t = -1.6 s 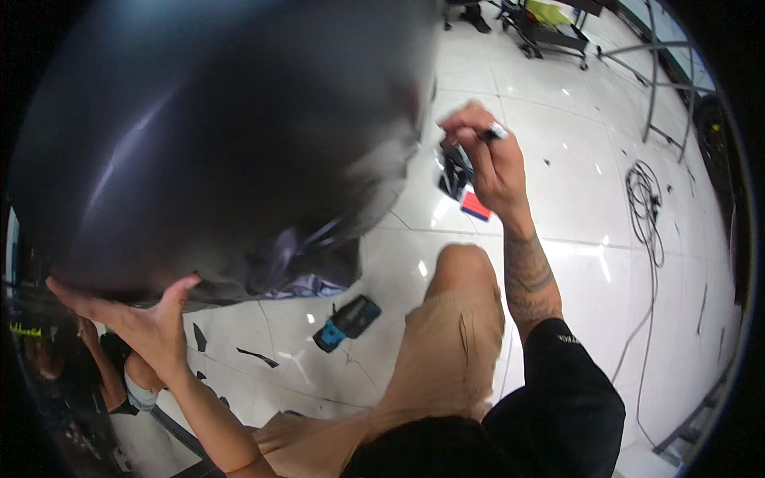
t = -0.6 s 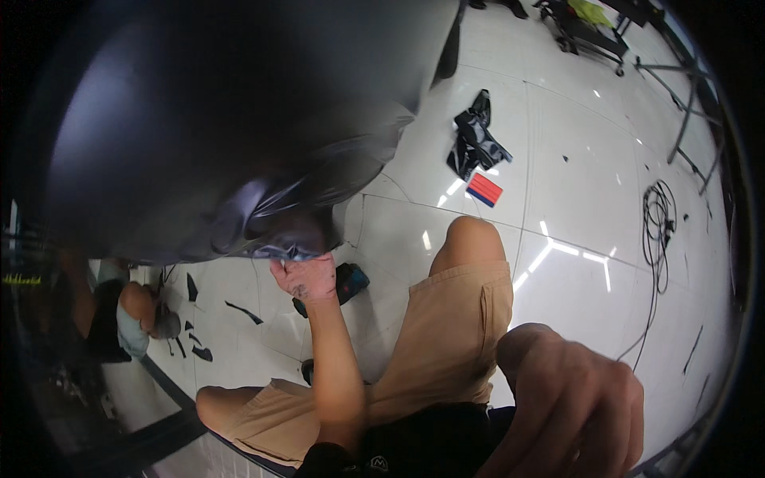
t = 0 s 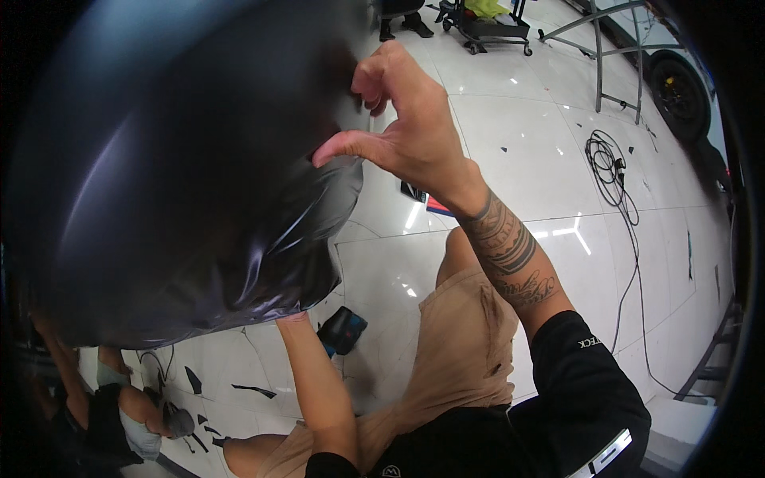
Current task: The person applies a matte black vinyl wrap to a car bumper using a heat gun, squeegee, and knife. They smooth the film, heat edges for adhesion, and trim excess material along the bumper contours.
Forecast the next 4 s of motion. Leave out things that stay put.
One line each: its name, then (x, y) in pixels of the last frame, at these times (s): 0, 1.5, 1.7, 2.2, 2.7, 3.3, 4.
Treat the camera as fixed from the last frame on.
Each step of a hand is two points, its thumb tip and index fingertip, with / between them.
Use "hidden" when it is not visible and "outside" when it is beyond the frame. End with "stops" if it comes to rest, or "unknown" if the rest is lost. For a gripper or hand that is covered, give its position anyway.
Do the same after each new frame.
left hand: (243, 264)/(250, 239) (320, 255)/(330, 203) (309, 256)/(324, 198) (277, 281)/(240, 250) (229, 315)/(177, 308) (208, 313)/(171, 292) (144, 334)/(121, 321)
right hand: (323, 174)/(357, 84) (335, 216)/(334, 176) (344, 214)/(335, 177) (353, 216)/(337, 177) (343, 220)/(307, 198) (240, 300)/(195, 280) (180, 337)/(138, 319)

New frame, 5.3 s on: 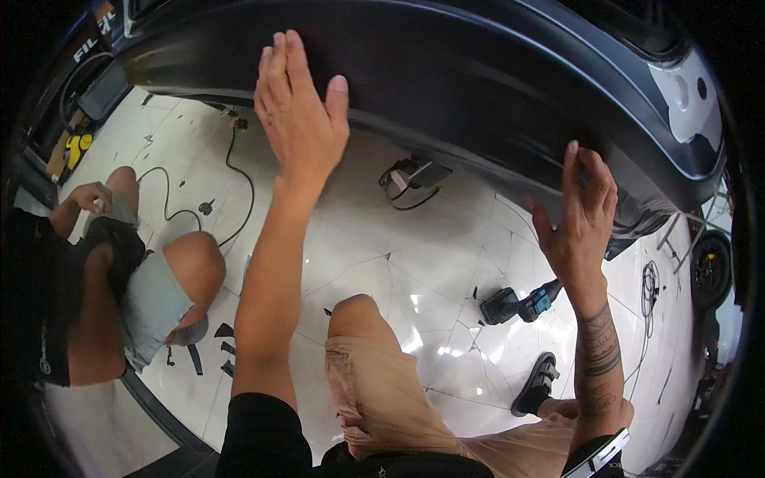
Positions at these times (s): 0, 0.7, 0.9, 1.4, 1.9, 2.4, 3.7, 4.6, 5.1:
silver snap-off utility knife: (601, 456) (601, 456) (601, 456) (601, 456) (601, 456) (601, 456) (562, 192) (663, 92) (703, 118)
left hand: (341, 80)/(296, 33) (221, 45)/(192, 43) (263, 69)/(228, 57) (413, 116)/(375, 68) (305, 77)/(267, 58) (413, 96)/(377, 38) (308, 83)/(247, 45) (319, 72)/(254, 46) (432, 95)/(373, 44)
right hand: (542, 199)/(568, 142) (541, 191)/(569, 137) (537, 192)/(568, 136) (536, 191)/(568, 136) (538, 196)/(567, 136) (547, 204)/(571, 141) (597, 217)/(594, 197) (666, 119)/(666, 90) (694, 126)/(682, 94)

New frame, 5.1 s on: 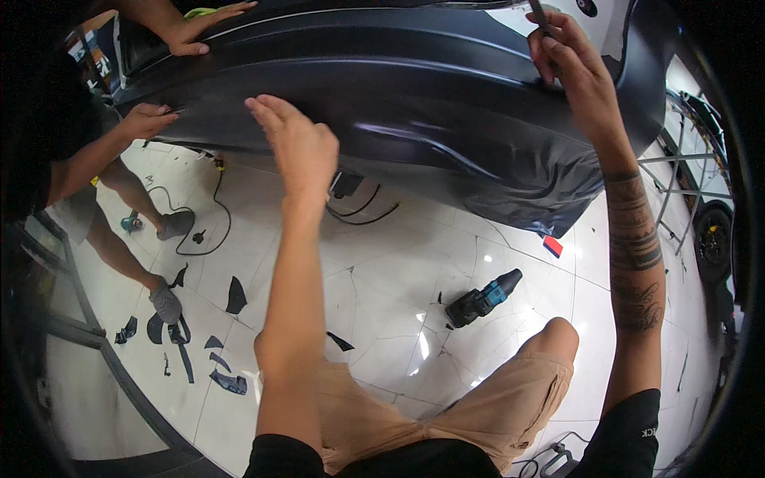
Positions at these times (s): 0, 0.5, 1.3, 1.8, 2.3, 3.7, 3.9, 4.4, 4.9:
silver snap-off utility knife: (541, 22) hidden hidden hidden (673, 207) (612, 211) (540, 188) (263, 100) (254, 150)
left hand: (311, 122)/(264, 98) (449, 170)/(445, 126) (419, 193)/(430, 130) (504, 203)/(542, 162) (555, 198)/(592, 173) (541, 292)/(539, 272) (418, 320)/(417, 299) (344, 306)/(350, 295) (325, 252)/(336, 247)
right hand: (552, 41)/(529, 19) (545, 34)/(526, 25) (542, 37)/(525, 21) (616, 76)/(596, 60) (675, 227)/(669, 196) (613, 236)/(608, 220) (560, 210)/(555, 198) (284, 109)/(278, 105) (269, 173)/(251, 154)

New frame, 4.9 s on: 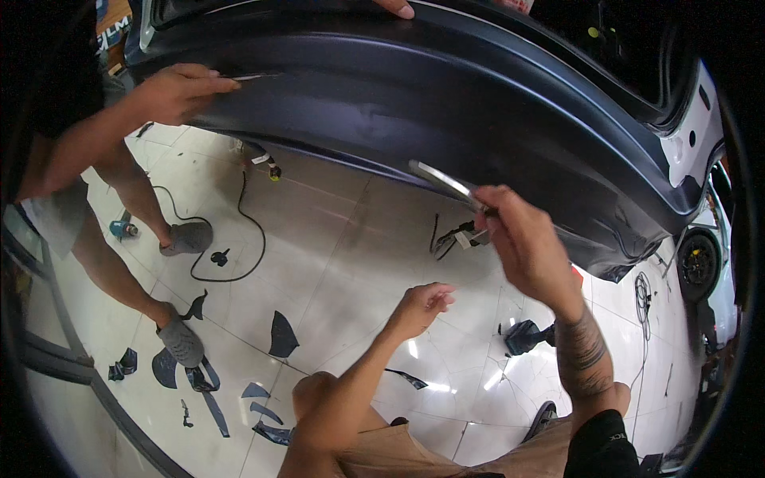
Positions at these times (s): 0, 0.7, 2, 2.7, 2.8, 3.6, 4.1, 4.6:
silver snap-off utility knife: (449, 185) (445, 92) (437, 90) (476, 107) (487, 112) (555, 144) (556, 154) (570, 163)
left hand: (450, 298)/(452, 291) (378, 296)/(372, 290) (362, 303)/(356, 301) (357, 304)/(350, 302) (357, 304)/(349, 302) (360, 299)/(354, 296) (380, 298)/(371, 295) (382, 295)/(372, 294)
right hand: (495, 228)/(478, 199) (482, 112)/(477, 98) (469, 112)/(469, 101) (510, 133)/(507, 122) (519, 137)/(517, 126) (583, 174)/(580, 165) (574, 178)/(576, 170) (588, 185)/(588, 178)

